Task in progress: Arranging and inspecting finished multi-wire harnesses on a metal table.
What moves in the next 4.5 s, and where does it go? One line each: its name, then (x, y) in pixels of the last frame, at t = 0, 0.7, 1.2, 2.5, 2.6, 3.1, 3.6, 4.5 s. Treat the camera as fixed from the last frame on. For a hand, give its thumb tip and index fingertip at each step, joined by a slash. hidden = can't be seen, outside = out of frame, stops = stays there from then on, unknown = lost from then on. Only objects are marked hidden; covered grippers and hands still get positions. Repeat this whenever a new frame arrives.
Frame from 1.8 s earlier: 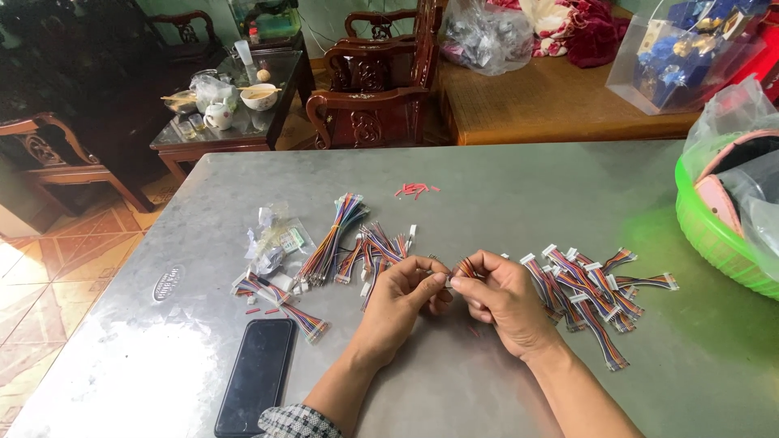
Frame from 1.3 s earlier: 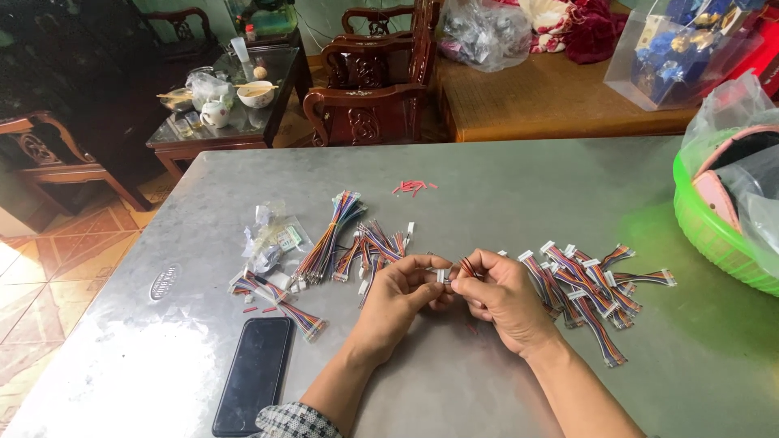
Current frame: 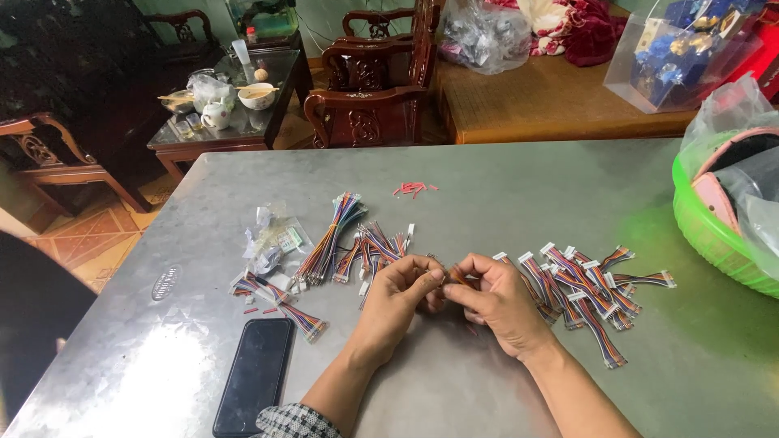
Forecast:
left hand: (442, 272)/(446, 273) (441, 288)/(446, 266) (438, 279)/(443, 266) (442, 276)/(443, 277) (443, 273)/(442, 281) (442, 285)/(450, 270) stops
right hand: (438, 290)/(444, 284) (449, 289)/(456, 284) (444, 285)/(448, 285) (448, 286)/(454, 289) (445, 288)/(454, 290) (455, 284)/(468, 286) (449, 281)/(459, 286) (456, 282)/(467, 285)

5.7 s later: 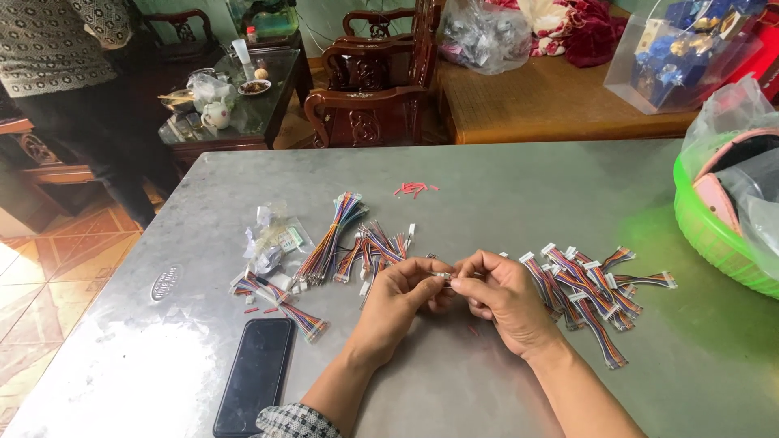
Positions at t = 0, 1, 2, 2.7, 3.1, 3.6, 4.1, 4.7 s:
multicolored wire harness with white connectors: (453, 279) (451, 279) (452, 282) (451, 282) (450, 281) (489, 277) (488, 281) hidden
multicolored wire harness with loose ends: hidden hidden hidden hidden hidden (418, 270) (416, 249) (453, 261)
left hand: (442, 278)/(451, 275) (441, 283)/(453, 271) (440, 284)/(456, 272) (440, 284)/(456, 273) (441, 279)/(440, 247) (401, 291)/(394, 271) (400, 270)/(411, 251) (447, 292)/(439, 246)
right hand: (455, 282)/(466, 287) (457, 278)/(469, 283) (456, 286)/(468, 291) (454, 286)/(467, 292) (448, 284)/(462, 287) (476, 273)/(486, 278) (465, 272)/(476, 282) (446, 274)/(452, 294)

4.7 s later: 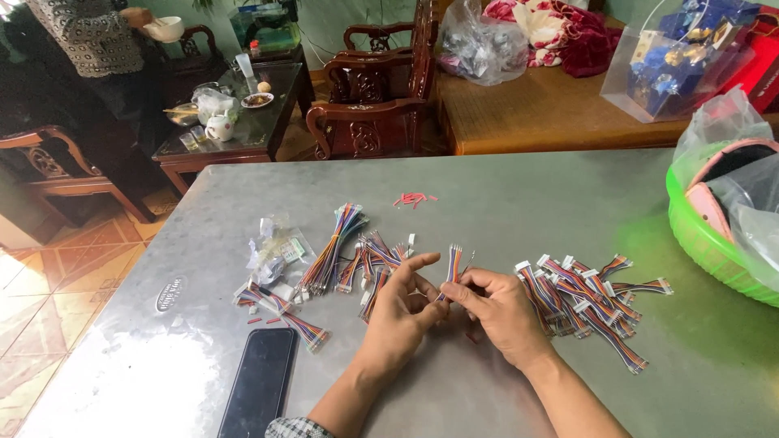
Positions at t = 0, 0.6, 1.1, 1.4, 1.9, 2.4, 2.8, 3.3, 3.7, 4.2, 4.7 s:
multicolored wire harness with loose ends: (452, 271) (462, 279) (455, 280) (456, 277) (449, 275) (452, 278) (456, 284) (460, 290) (450, 277) (476, 283) (467, 276)
left hand: (446, 302)/(438, 256) (451, 305)/(438, 259) (449, 305)/(435, 257) (449, 302)/(438, 258) (441, 299)/(432, 260) (447, 308)/(436, 261) (449, 307)/(439, 261) (454, 308)/(448, 268) (447, 298)/(434, 262) (429, 305)/(434, 301) (434, 296)/(438, 287)
right hand: (445, 284)/(451, 304) (442, 295)/(442, 299) (461, 268)/(455, 276) (445, 286)/(459, 306) (444, 288)/(451, 305) (445, 289)/(447, 303) (449, 285)/(449, 288) (460, 272)/(464, 278) (460, 271)/(462, 267) (463, 268)/(469, 274) (456, 288)/(457, 284)

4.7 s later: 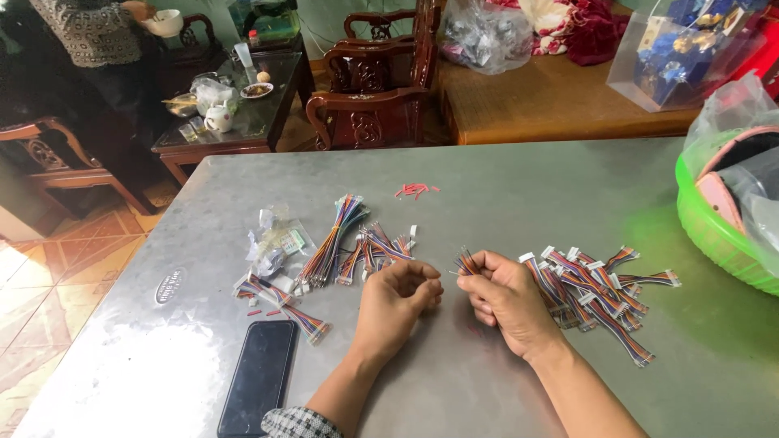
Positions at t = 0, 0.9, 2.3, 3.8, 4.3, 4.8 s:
left hand: (435, 288)/(439, 279) (434, 275)/(440, 262) (441, 284)/(448, 272) (445, 282)/(448, 280) (440, 289)/(451, 272) (443, 289)/(455, 274)
right hand: (458, 280)/(459, 276) (442, 290)/(448, 286) (458, 282)/(467, 286) (457, 293)/(461, 292) (461, 292)/(478, 290) (456, 288)/(471, 289)

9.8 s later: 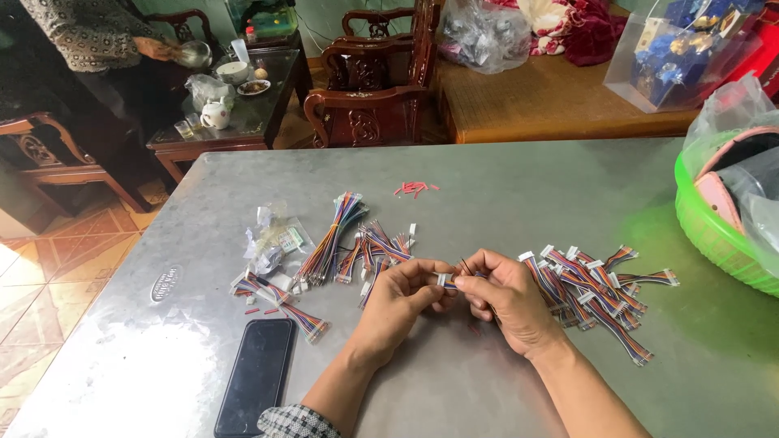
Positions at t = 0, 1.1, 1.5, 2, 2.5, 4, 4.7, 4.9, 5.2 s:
small white connector housing: (441, 280) (443, 278) (443, 280) (443, 279) (445, 278) (445, 281) (444, 281) (445, 283) (455, 273)
left hand: (440, 288)/(453, 273) (441, 283)/(456, 269) (438, 284)/(457, 273) (440, 284)/(457, 274) (440, 282)/(452, 269) (440, 284)/(452, 273) (440, 283)/(454, 274) (440, 284)/(455, 275) (425, 277)/(433, 252)

